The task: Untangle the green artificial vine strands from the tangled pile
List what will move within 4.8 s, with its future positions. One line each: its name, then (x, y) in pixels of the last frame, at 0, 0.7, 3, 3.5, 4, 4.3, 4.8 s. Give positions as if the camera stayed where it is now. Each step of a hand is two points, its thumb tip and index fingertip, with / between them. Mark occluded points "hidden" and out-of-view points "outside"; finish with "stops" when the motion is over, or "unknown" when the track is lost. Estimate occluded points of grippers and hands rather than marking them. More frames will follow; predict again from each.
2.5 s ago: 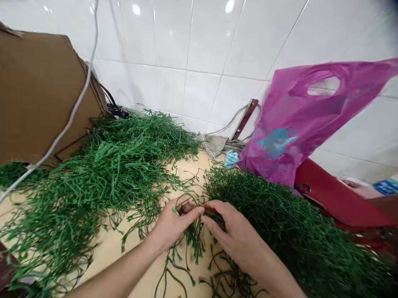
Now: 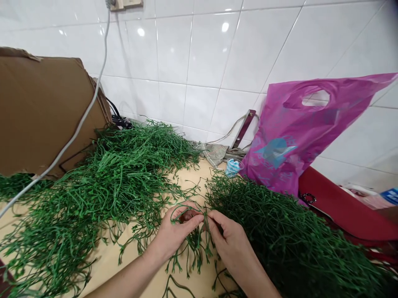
small bunch of green artificial vine strands: (195, 234) (196, 236) (195, 215) (186, 226) (193, 223) (193, 229) (176, 232)
left hand: (204, 217)/(197, 211) (208, 227)/(202, 214) (208, 220)/(199, 216) (196, 210)/(193, 213) (200, 207)/(197, 209) (208, 225)/(213, 208) (182, 182)/(180, 199)
right hand: (207, 216)/(207, 233) (206, 222)/(203, 224) unknown

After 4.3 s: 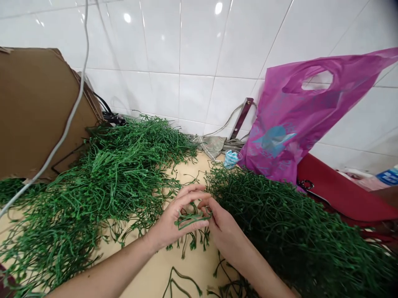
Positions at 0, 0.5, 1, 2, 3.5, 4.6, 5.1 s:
small bunch of green artificial vine strands: (193, 223) (176, 228) (181, 229) (200, 218) (193, 224) (195, 218) (193, 221)
left hand: (207, 219)/(211, 201) (180, 178)/(179, 194) (167, 175)/(190, 175) (195, 200)/(192, 215) (195, 197)/(195, 202) (194, 202)/(194, 207) (200, 202)/(197, 205)
right hand: (201, 211)/(194, 208) (199, 235)/(208, 261) (192, 222)/(185, 217) (239, 193)/(232, 193) (229, 197)/(225, 196) (213, 201)/(210, 199) (219, 196)/(215, 198)

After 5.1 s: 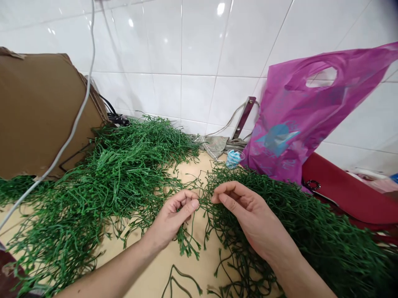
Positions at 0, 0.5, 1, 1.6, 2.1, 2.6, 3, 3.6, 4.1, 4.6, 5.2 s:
small bunch of green artificial vine strands: (193, 219) (191, 224) (189, 223) (192, 222) (194, 225) (196, 227) (193, 221) (191, 219) (191, 222) (199, 228) (200, 230)
left hand: (200, 200)/(197, 204) (200, 201)/(195, 212) (195, 198)/(191, 210) (201, 203)/(192, 215) (205, 204)/(195, 215) (202, 202)/(196, 214) (198, 196)/(197, 205) (198, 198)/(195, 208) (199, 199)/(191, 210) (205, 209)/(197, 218) (206, 208)/(200, 218)
right hand: (219, 194)/(215, 196) (214, 207)/(208, 212) (249, 188)/(242, 184) (219, 204)/(213, 210) (223, 199)/(216, 204) (289, 181)/(275, 174) (218, 200)/(216, 205) (213, 203)/(198, 194) (214, 206)/(202, 204) (218, 206)/(216, 213) (218, 203)/(215, 208)

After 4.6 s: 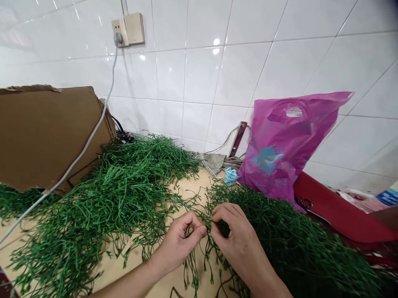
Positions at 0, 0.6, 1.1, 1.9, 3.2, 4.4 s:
small bunch of green artificial vine strands: (199, 244) (200, 246) (199, 236) (203, 247) (200, 235) (197, 235)
left hand: (205, 224)/(197, 234) (206, 224)/(200, 234) (202, 221)/(200, 229) (208, 225)/(201, 234) (199, 216)/(198, 224) (197, 214)/(197, 222)
right hand: (216, 223)/(215, 229) (216, 219)/(214, 224) (212, 217)/(207, 219) (231, 209)/(225, 218) (209, 222)/(205, 224) (207, 220)/(202, 216)

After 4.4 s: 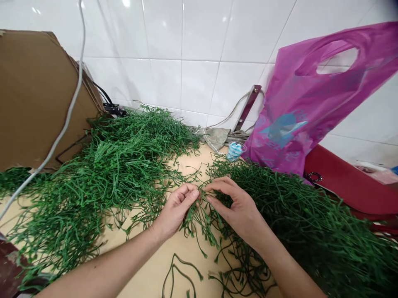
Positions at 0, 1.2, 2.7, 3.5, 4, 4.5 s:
small bunch of green artificial vine strands: (198, 210) (200, 208) (201, 210) (193, 206) (181, 227) (185, 224)
right hand: (210, 196)/(204, 192) (217, 191)/(213, 200) (214, 191)/(209, 201) (237, 189)/(226, 182) (183, 193)/(178, 199) (183, 193)/(178, 199)

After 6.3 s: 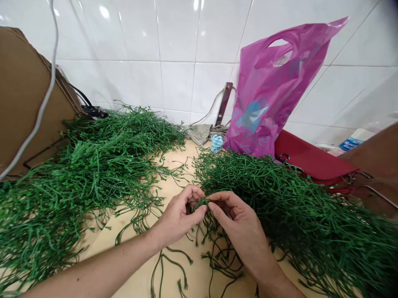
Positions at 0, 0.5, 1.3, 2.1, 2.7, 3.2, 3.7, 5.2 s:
small bunch of green artificial vine strands: (204, 212) (197, 217) (193, 224) (179, 168) (166, 197) (171, 204) (171, 209) (182, 196)
left hand: (204, 206)/(204, 200) (197, 204)/(207, 201) (203, 209)/(200, 215) (210, 138)/(199, 143) (184, 169)/(181, 184) (180, 171)/(180, 189) (170, 165)/(175, 189) (176, 166)/(182, 176)
right hand: (208, 202)/(207, 201) (201, 213)/(202, 217) (208, 213)/(209, 225) (237, 129)/(224, 129) (183, 181)/(192, 201) (188, 193)/(204, 211) (201, 194)/(209, 214) (197, 199)/(202, 212)

